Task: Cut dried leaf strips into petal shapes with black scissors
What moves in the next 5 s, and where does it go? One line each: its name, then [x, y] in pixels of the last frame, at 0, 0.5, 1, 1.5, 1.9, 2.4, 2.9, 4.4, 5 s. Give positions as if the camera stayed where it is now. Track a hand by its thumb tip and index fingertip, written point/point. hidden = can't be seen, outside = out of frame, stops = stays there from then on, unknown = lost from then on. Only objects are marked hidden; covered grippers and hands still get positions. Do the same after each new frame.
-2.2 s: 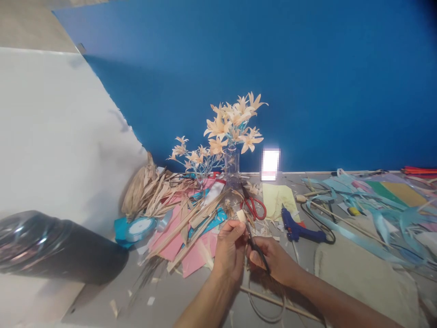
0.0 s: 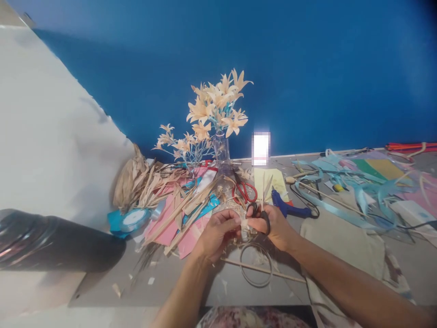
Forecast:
black scissors: [260, 211] [245, 234] [247, 235] [247, 238] [247, 240] [254, 211] [262, 206] [244, 225] [243, 227]
small dried leaf petal piece: [243, 223] [224, 217] [224, 217] [223, 219] [222, 221] [235, 221] [247, 214] [230, 206] [228, 208]
left hand: [243, 221]/[237, 224] [221, 212]/[217, 216] [222, 213]/[217, 216] [219, 216]/[216, 217] [218, 218]/[216, 217] [228, 213]/[225, 217] [249, 221]/[244, 225] [232, 212]/[230, 218] [229, 214]/[227, 220]
right hand: [246, 221]/[248, 216] [253, 245]/[250, 258] [246, 251]/[252, 257] [246, 254]/[259, 259] [245, 258]/[262, 263] [242, 229]/[244, 224] [248, 220]/[250, 213] [238, 237]/[251, 246] [239, 243]/[250, 249]

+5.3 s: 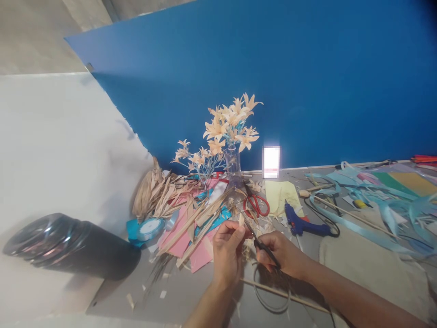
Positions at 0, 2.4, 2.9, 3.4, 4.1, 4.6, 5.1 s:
black scissors: [257, 241] [270, 218] [271, 214] [280, 200] [261, 224] [261, 225] [282, 191]
small dried leaf petal piece: [241, 220] hidden hidden hidden [255, 214] [256, 208] hidden
right hand: [253, 256]/[267, 266] [265, 242]/[266, 231] [268, 231]/[268, 228] [270, 212]/[272, 217] [266, 233]/[258, 246] [271, 239]/[257, 236] [279, 195]/[277, 202]

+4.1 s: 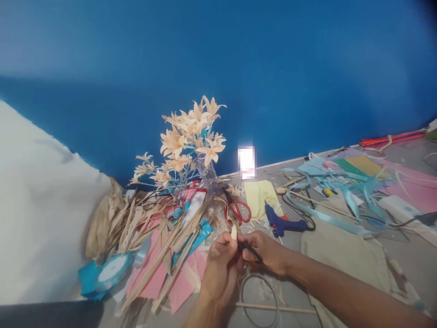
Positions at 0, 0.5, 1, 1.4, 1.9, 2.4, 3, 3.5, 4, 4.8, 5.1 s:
black scissors: [242, 242] [243, 243] [260, 198] [263, 195] [258, 204] [252, 217] [250, 222] [252, 224] [247, 232] [246, 246] [247, 246]
pale dried leaf strip: hidden hidden hidden hidden hidden hidden [187, 285] [235, 243] [220, 223] [223, 233] [223, 233]
left hand: [239, 241]/[237, 244] [242, 237]/[239, 241] [234, 196]/[233, 198] [229, 192]/[232, 188] unknown
right hand: [247, 256]/[243, 267] [253, 262]/[241, 256] [257, 205]/[257, 211] [260, 202]/[260, 208] [256, 211]/[257, 218] [250, 226]/[252, 226] [248, 238]/[248, 232] [247, 248]/[247, 237] [244, 249]/[250, 244] [245, 261]/[254, 260] [245, 260]/[256, 260]

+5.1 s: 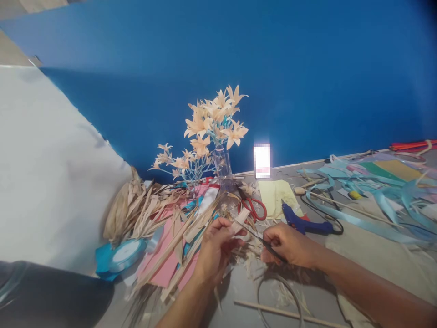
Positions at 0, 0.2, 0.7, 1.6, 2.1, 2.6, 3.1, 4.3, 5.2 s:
black scissors: [263, 241] [261, 245] [264, 224] [267, 225] [260, 247] [259, 247] [259, 247] [271, 223] [275, 227]
pale dried leaf strip: [239, 221] [234, 232] [232, 223] [255, 238] [235, 225] [235, 228] [235, 228] [261, 245] [266, 256]
left hand: [236, 228]/[231, 230] [229, 221]/[235, 227] [235, 223]/[232, 230] [261, 245]/[255, 248] [237, 227]/[234, 231] [239, 228]/[233, 235] [238, 227]/[233, 235] [261, 249]/[257, 255] [267, 261]/[261, 267]
right hand: [261, 255]/[274, 257] [260, 263]/[279, 255] [259, 241]/[264, 238] [262, 249]/[261, 238] [257, 263]/[264, 265] [253, 268]/[270, 268] [253, 264]/[273, 268] [272, 238]/[266, 243] [272, 251]/[267, 246]

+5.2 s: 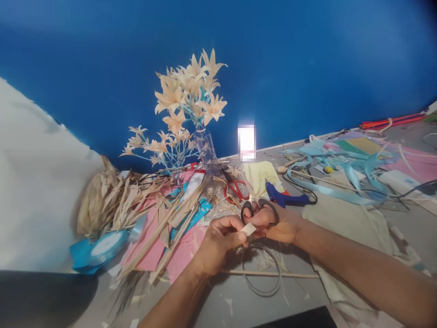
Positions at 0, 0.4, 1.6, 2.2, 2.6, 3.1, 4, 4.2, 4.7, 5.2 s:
black scissors: [256, 202] [255, 204] [251, 205] [256, 204] [257, 201] [244, 229] [245, 229] [245, 230] [255, 201] [256, 200]
pale dried leaf strip: [248, 230] [246, 227] [237, 218] [240, 230] [239, 218] [221, 214] [220, 215] [220, 216] [234, 212] [242, 220]
left hand: [249, 233]/[243, 240] [247, 231]/[243, 237] [236, 222]/[236, 225] [241, 235]/[237, 237] [236, 218]/[233, 224] [217, 214]/[215, 217] [217, 213]/[214, 216] [216, 214]/[212, 216] [231, 213]/[226, 215] [244, 222]/[240, 229]
right hand: [253, 224]/[249, 221] [250, 226]/[246, 220] [260, 218]/[250, 225] [245, 227]/[247, 219] [243, 216]/[245, 213] [244, 246]/[248, 251] [241, 245]/[261, 250] [241, 247]/[263, 251] [239, 222]/[243, 213] [242, 218]/[245, 213]

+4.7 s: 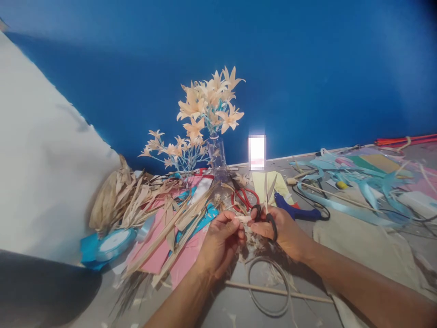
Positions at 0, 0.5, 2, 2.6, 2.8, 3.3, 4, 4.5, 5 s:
black scissors: [266, 210] [266, 209] [248, 237] [248, 238] [249, 238] [264, 210] [263, 218] [262, 213] [252, 238]
pale dried leaf strip: [244, 220] [251, 229] [228, 213] [227, 212] [227, 212] [239, 219] [249, 233] [246, 228] [232, 219]
left hand: [241, 220]/[235, 221] [254, 231]/[248, 237] [232, 216]/[225, 222] [229, 216]/[224, 221] [229, 216]/[224, 222] [241, 222]/[236, 226] [251, 234]/[248, 237] [241, 223]/[237, 229] [232, 217]/[228, 223]
right hand: [249, 230]/[252, 221] [251, 227]/[254, 222] [243, 249]/[262, 264] [243, 256]/[263, 267] [242, 255]/[263, 266] [247, 230]/[253, 227] [255, 242]/[253, 234] [254, 232]/[259, 230] [247, 260]/[266, 259]

